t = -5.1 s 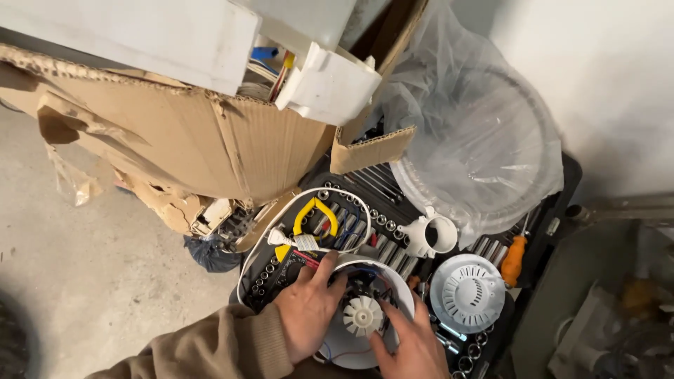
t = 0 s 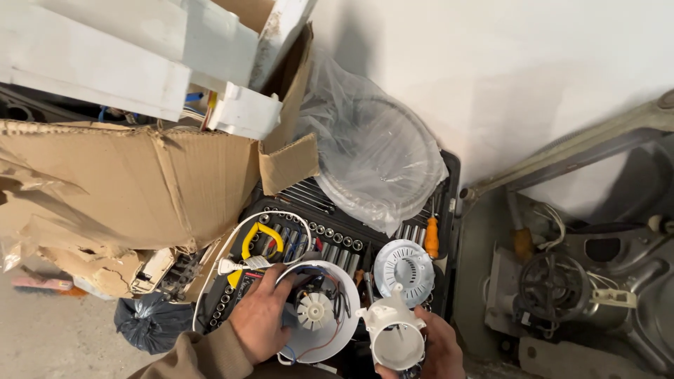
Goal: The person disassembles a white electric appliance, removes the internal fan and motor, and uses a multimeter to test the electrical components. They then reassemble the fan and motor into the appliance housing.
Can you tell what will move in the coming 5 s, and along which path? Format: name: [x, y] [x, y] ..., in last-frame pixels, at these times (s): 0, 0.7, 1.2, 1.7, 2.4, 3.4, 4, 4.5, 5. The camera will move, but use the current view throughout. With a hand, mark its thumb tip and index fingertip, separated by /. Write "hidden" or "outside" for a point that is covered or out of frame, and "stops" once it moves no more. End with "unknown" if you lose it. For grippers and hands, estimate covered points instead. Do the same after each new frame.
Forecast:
white plastic cylindrical fan shroud: [394, 333] [389, 337] [325, 319] [325, 321] [360, 281] [417, 305] [393, 320] [396, 319] [399, 318]
right hand: [382, 361]/[427, 317] [400, 342]/[411, 302] [325, 357]/[354, 292] [325, 359]/[352, 298] [361, 306]/[380, 258] [448, 316]/[441, 274] [423, 323]/[413, 298] unknown

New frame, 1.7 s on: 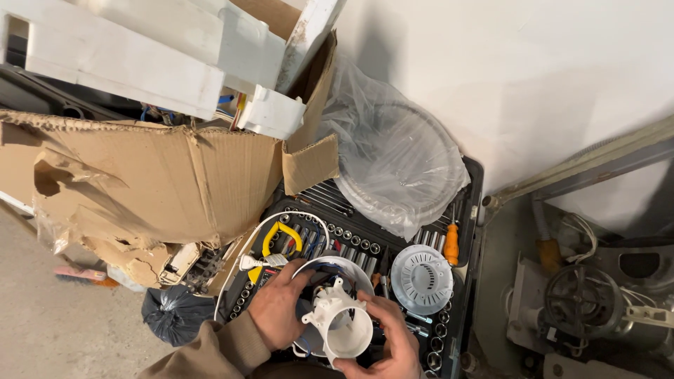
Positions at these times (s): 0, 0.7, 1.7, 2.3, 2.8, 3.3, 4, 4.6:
white appliance housing with motor and fan: [331, 303] [331, 302] [335, 316] [332, 317] [335, 316] [329, 316] [319, 303] [324, 306]
white plastic cylindrical fan shroud: [340, 321] [376, 284] [434, 312] [409, 326] [412, 325] [415, 324] [393, 297] [403, 299]
left hand: [308, 319]/[314, 266] [303, 319]/[314, 267] [301, 333]/[317, 275] [298, 333]/[316, 276] [299, 331]/[315, 278] [293, 327]/[317, 273] [292, 318]/[308, 265] [295, 320]/[310, 266]
right hand: [338, 359]/[368, 300] [377, 308]/[397, 261] [466, 325]/[460, 282] [439, 331]/[430, 305] unknown

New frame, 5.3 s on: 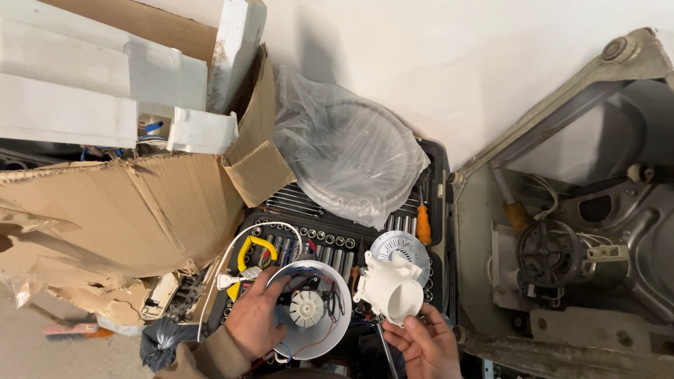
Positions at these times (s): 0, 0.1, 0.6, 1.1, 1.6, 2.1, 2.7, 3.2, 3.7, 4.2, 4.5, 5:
white plastic cylindrical fan shroud: [391, 290] [388, 290] [377, 295] [317, 312] [315, 326] [314, 326] [312, 332] [313, 334] [312, 320] [315, 312] [317, 313] [318, 306]
left hand: [281, 329]/[289, 274] [281, 329]/[289, 274] [283, 329]/[291, 274] [292, 326]/[294, 273] [297, 322]/[294, 278] [294, 324]/[296, 277] [297, 322]/[297, 280] [301, 324]/[301, 286] [300, 323]/[298, 277] stops
right hand: [410, 315]/[411, 303] [409, 316]/[410, 302] [407, 310]/[406, 287] [314, 289]/[310, 270] [302, 313]/[292, 290] [303, 315]/[293, 293] [299, 321]/[291, 299] [297, 324]/[290, 303] [296, 309]/[288, 289] [301, 303]/[297, 283] [304, 304]/[301, 284] [360, 300]/[345, 284]

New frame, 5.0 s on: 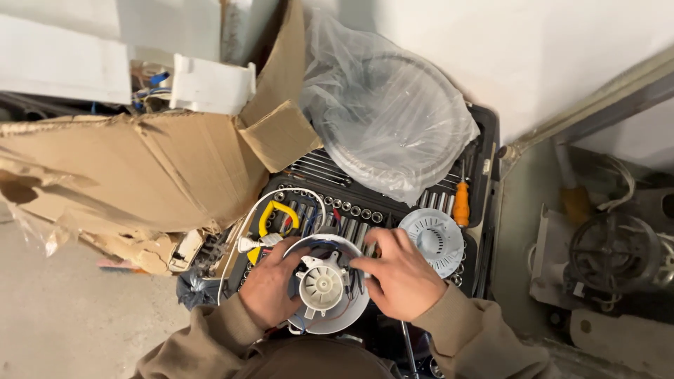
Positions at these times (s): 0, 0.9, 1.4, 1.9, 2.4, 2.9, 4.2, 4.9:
white plastic cylindrical fan shroud: [321, 285] [321, 285] [327, 285] [329, 284] [332, 278] [332, 275] [331, 282] [336, 283]
left hand: [307, 296]/[309, 248] [304, 306]/[315, 244] [323, 314]/[326, 263] [322, 311]/[329, 262] [326, 307]/[331, 258] [326, 310]/[331, 255] [317, 304]/[301, 248] [315, 313]/[292, 239]
right hand: [370, 281]/[355, 262] [364, 291]/[354, 267] [366, 293]/[354, 268] [364, 292]/[355, 268] [367, 288]/[356, 264] [347, 312]/[345, 256] stops

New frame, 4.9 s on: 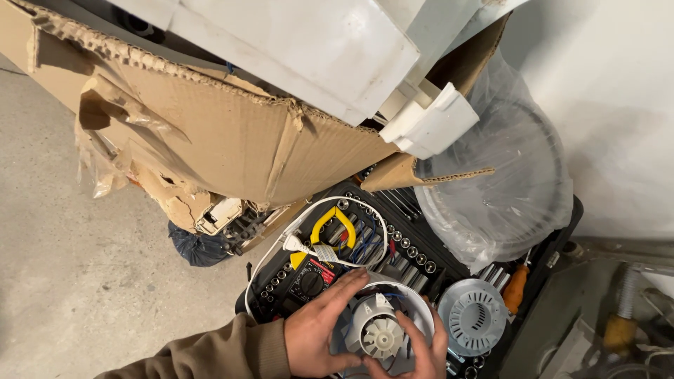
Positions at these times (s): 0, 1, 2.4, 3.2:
left hand: [356, 363]/[362, 275] [346, 370]/[370, 280] [336, 373]/[344, 282] [312, 331]/[337, 266]
right hand: [369, 357]/[400, 313] [371, 356]/[403, 308] [389, 368]/[418, 315] [411, 377]/[420, 319]

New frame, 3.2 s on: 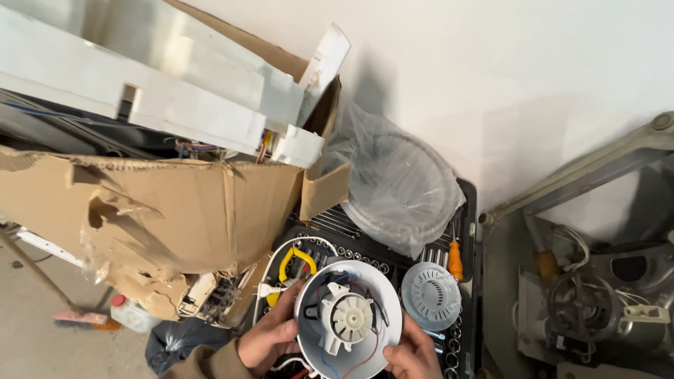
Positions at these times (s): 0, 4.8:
white appliance housing with motor and fan: [349, 320] outside
white power cord with plug: [271, 290] outside
right hand: [390, 348]/[386, 305] outside

